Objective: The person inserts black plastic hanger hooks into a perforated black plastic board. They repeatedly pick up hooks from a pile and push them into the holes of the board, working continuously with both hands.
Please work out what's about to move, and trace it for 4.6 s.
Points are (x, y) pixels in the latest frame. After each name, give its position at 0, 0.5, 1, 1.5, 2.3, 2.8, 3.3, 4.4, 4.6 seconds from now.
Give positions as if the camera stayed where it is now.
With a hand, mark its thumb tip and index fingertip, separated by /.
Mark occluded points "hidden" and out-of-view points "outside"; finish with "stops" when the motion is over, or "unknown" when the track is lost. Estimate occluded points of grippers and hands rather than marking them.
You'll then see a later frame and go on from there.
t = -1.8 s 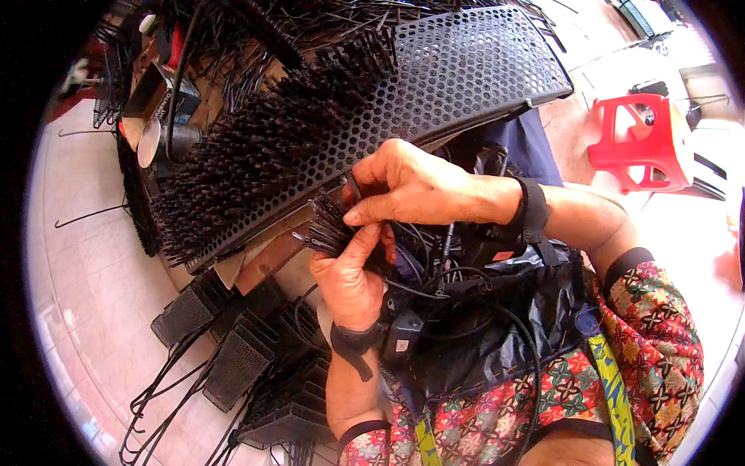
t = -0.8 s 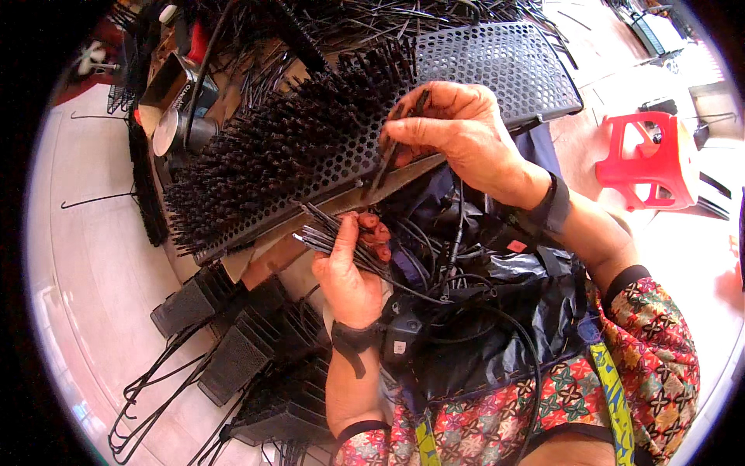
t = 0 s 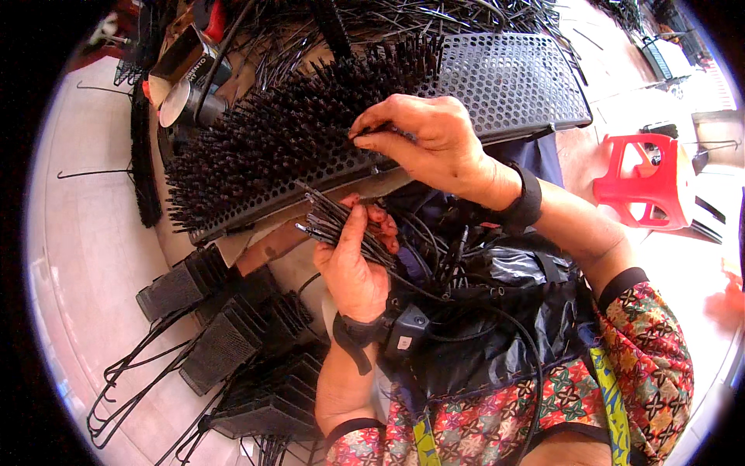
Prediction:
bundle of black plastic sticks: (342, 228) (346, 226) (350, 222) (382, 213) (383, 215) (391, 221) (391, 221) (359, 232) (361, 232)
small bunch of black plastic sticks: (370, 132) (336, 124) hidden hidden hidden hidden hidden hidden hidden
left hand: (354, 209)/(357, 199) (361, 207)/(363, 197) (372, 209)/(370, 197) (411, 215)/(413, 207) (409, 214)/(414, 207) (413, 213)/(423, 209) (415, 214)/(420, 210) (366, 208)/(376, 206) (368, 207)/(377, 207)
right hand: (365, 140)/(364, 129) (330, 135)/(336, 120) (326, 140)/(329, 126) (334, 133)/(334, 120) (341, 139)/(347, 120) (406, 183)/(407, 185) (409, 190)/(405, 194) (427, 80)/(422, 71) (422, 85)/(421, 73)

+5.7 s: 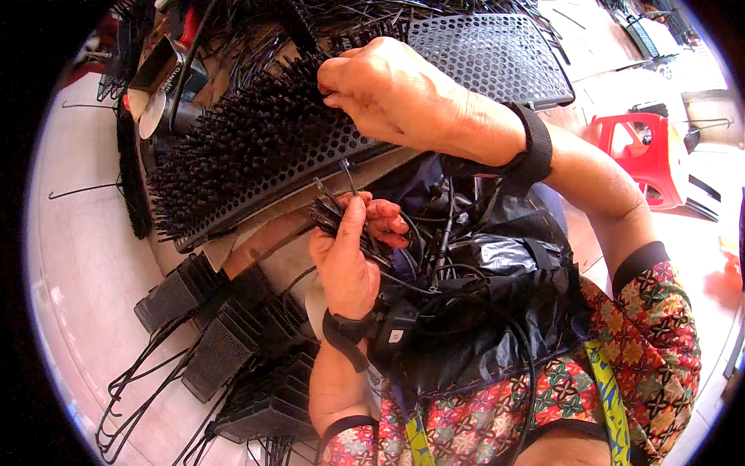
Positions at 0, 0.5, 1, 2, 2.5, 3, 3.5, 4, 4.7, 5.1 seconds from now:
small bunch of black plastic sticks: hidden hidden hidden (391, 173) (374, 93) (375, 92) (357, 109) hidden hidden hidden
left hand: (352, 200)/(368, 196) (357, 199)/(371, 193) (358, 200)/(374, 196) (380, 205)/(399, 201) (334, 199)/(354, 194) (336, 199)/(356, 196) (338, 198)/(359, 193) (341, 199)/(363, 191) (349, 194)/(373, 180) (366, 202)/(393, 194)
right hand: (344, 111)/(350, 100) (347, 115)/(345, 100) (365, 163)/(383, 150) (385, 168)/(382, 159) (376, 93)/(377, 81) (375, 99)/(374, 82) (355, 122)/(351, 105) (329, 115)/(336, 98) (336, 122)/(341, 109) (364, 166)/(364, 157)

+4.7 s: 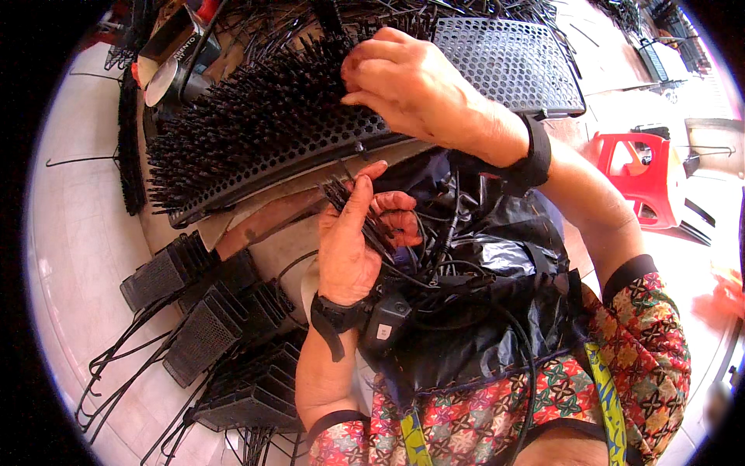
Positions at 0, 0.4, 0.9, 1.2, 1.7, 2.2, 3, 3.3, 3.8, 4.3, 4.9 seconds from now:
bundle of black plastic sticks: (359, 216) (366, 214) (384, 219) (365, 226) (340, 226) (337, 224) (338, 221) (351, 215) (373, 192) (383, 187) (403, 212)
small bunch of black plastic sticks: hidden hidden hidden (403, 171) (403, 108) (373, 99) (353, 133) hidden hidden hidden hidden
left hand: (358, 179)/(382, 168) (377, 187)/(404, 183) (401, 198)/(422, 199) (395, 203)/(409, 199) (328, 181)/(358, 174) (329, 180)/(358, 172) (335, 181)/(362, 171) (346, 176)/(371, 167) (384, 162)/(404, 159) (399, 162)/(418, 157) (426, 188)/(443, 190)
right hand: (355, 103)/(362, 91) (382, 149)/(380, 142) (381, 188)/(380, 199) (399, 150)/(393, 150) (423, 78)/(418, 69) (376, 98)/(378, 80) (364, 131)/(358, 118) (323, 110)/(345, 103) (329, 92)/(349, 85) (340, 103)/(342, 93) (385, 182)/(394, 178)

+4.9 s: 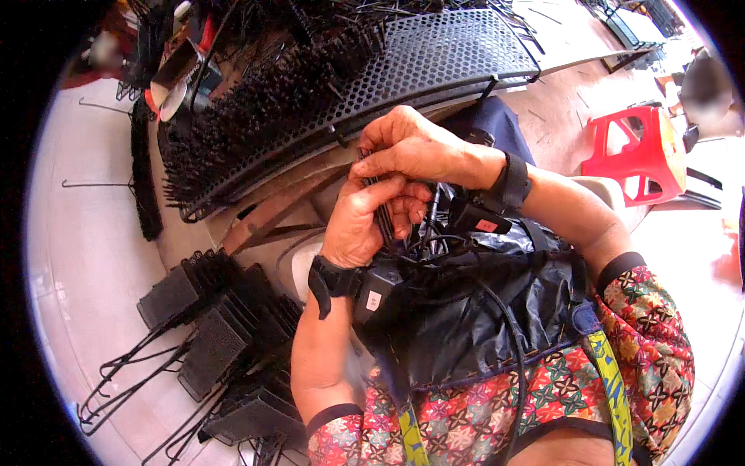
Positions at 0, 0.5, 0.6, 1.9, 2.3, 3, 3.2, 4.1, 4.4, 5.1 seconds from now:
bundle of black plastic sticks: (378, 200) (382, 177) (373, 178) (345, 167) (346, 167) (350, 168) (350, 169) (378, 78) (377, 76) (361, 62)
small bunch of black plastic sticks: hidden hidden (389, 150) (375, 70) hidden hidden hidden hidden hidden hidden
left hand: (397, 175)/(415, 176) (384, 170)/(396, 172) (378, 168)/(393, 171) (349, 183)/(367, 184) (348, 183)/(368, 184) (352, 184)/(371, 183) (354, 186)/(374, 183) (363, 184)/(382, 176) (366, 186)/(383, 177) (364, 189)/(377, 179)
right hand: (357, 173)/(369, 171) (381, 144)/(387, 141) (381, 143)/(385, 139) (379, 65)/(380, 56) (338, 75)/(349, 64) (334, 83)/(334, 72) (339, 105)/(354, 90) (394, 53)/(392, 46) (392, 57)/(389, 47) (366, 63)/(366, 53)

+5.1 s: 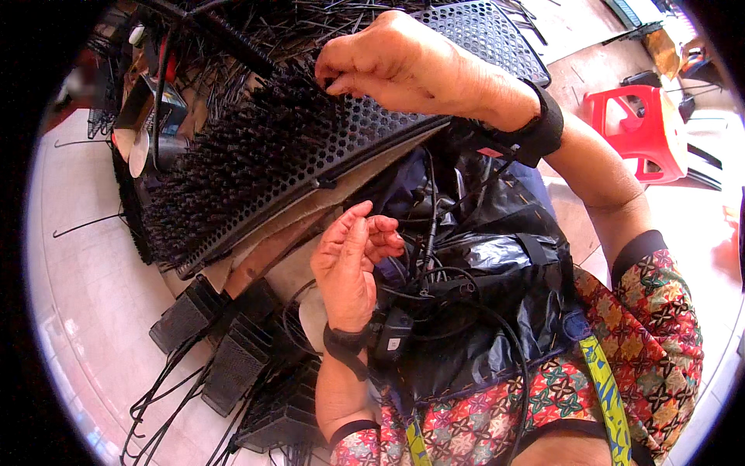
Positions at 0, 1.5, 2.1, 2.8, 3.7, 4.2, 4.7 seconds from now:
left hand: (356, 222)/(368, 206) (363, 222)/(374, 208) (350, 225)/(359, 207) outside (339, 56)/outside (331, 69)/(348, 21) (317, 37)/(324, 8)
right hand: (338, 93)/(337, 80) (317, 125)/(307, 107) (379, 115)/(368, 65) (550, 112)/(541, 108) (571, 119)/(569, 97) (562, 122)/(556, 101) (561, 129)/(558, 107)

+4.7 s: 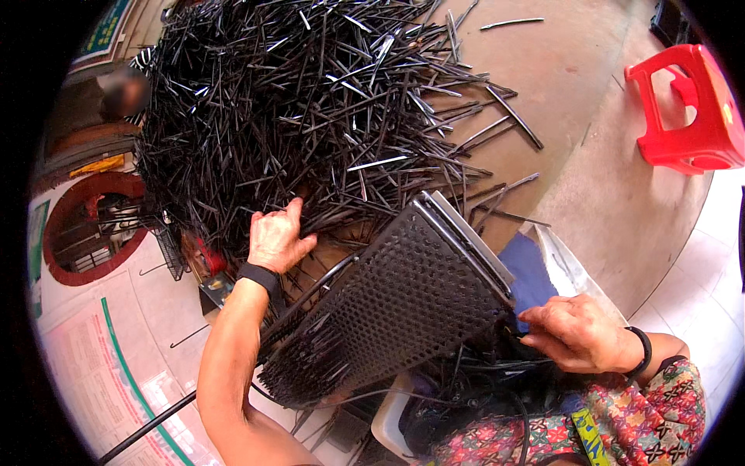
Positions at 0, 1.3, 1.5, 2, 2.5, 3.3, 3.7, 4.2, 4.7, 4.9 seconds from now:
large loose handful of black plastic sticks: hidden hidden (293, 195) (249, 191) (201, 180) (200, 215) (202, 253) (329, 424) (363, 426) (356, 419)
left hand: (310, 239)/(296, 200) (322, 237)/(320, 204) (306, 219)/(308, 202) (257, 212)/(265, 193) (224, 190)/(193, 177) (179, 194)/(185, 194) (161, 228)/(171, 227) (299, 416)/(322, 410) (379, 425)/(373, 412) (379, 421)/(369, 408)
right hand: (530, 345)/(529, 323) (526, 341)/(528, 320) (526, 343)/(528, 322) (524, 341)/(538, 326) (523, 330)/(536, 317) (522, 339)/(536, 324) (519, 331)/(519, 316) (506, 355)/(495, 339) (416, 393)/(417, 392) (411, 394)/(406, 393)

